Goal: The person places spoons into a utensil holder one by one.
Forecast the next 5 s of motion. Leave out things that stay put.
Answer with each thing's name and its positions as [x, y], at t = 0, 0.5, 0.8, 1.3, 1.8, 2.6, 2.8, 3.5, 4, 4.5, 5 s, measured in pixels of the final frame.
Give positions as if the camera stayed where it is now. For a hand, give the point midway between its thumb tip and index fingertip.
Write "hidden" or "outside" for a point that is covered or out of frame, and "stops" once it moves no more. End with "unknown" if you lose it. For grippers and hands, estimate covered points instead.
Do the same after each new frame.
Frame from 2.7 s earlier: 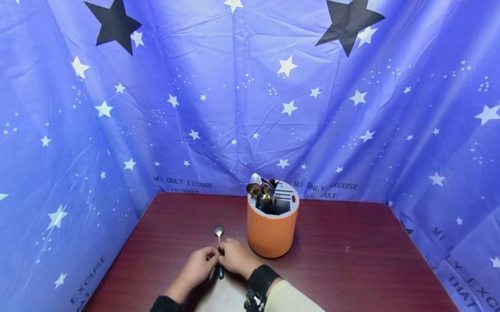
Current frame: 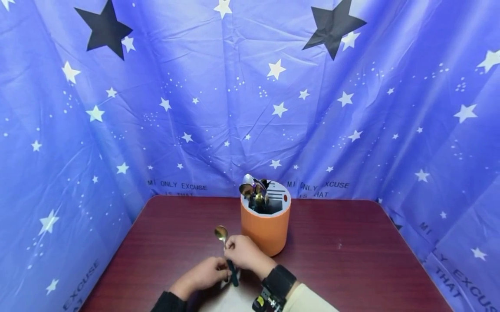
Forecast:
gold spoon with dark green handle: [227, 251] [233, 245] [238, 237] [245, 224] [260, 202] [273, 184] [273, 182] [283, 191] [290, 197] stops
left hand: [232, 277] [237, 268] [241, 261] [250, 247] [261, 228] [274, 207] [274, 203] [269, 202] [253, 205] [239, 212] [249, 229]
right hand: [230, 255] [234, 246] [238, 237] [245, 221] [262, 200] [277, 179] [278, 177] [280, 184] [293, 188] [292, 213] [284, 230]

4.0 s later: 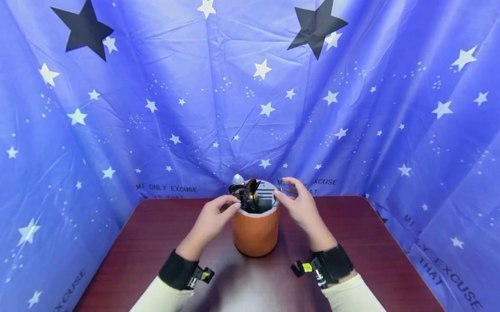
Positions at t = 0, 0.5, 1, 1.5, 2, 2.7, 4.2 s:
left hand: [243, 205] [229, 213] [240, 229] [242, 233] [241, 231] [241, 231] [245, 229]
right hand: [282, 186] [281, 212] [275, 229] [272, 234] [273, 235] unknown

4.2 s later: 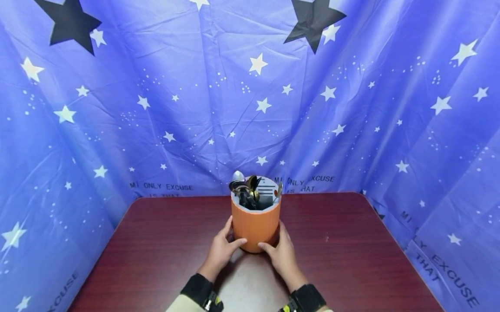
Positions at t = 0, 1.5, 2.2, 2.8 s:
orange utensil holder: [255, 220] [268, 213] [272, 208] [275, 206]
left hand: [242, 228] [254, 220] [258, 216] [261, 212]
right hand: [273, 232] [285, 224] [288, 220] [292, 218]

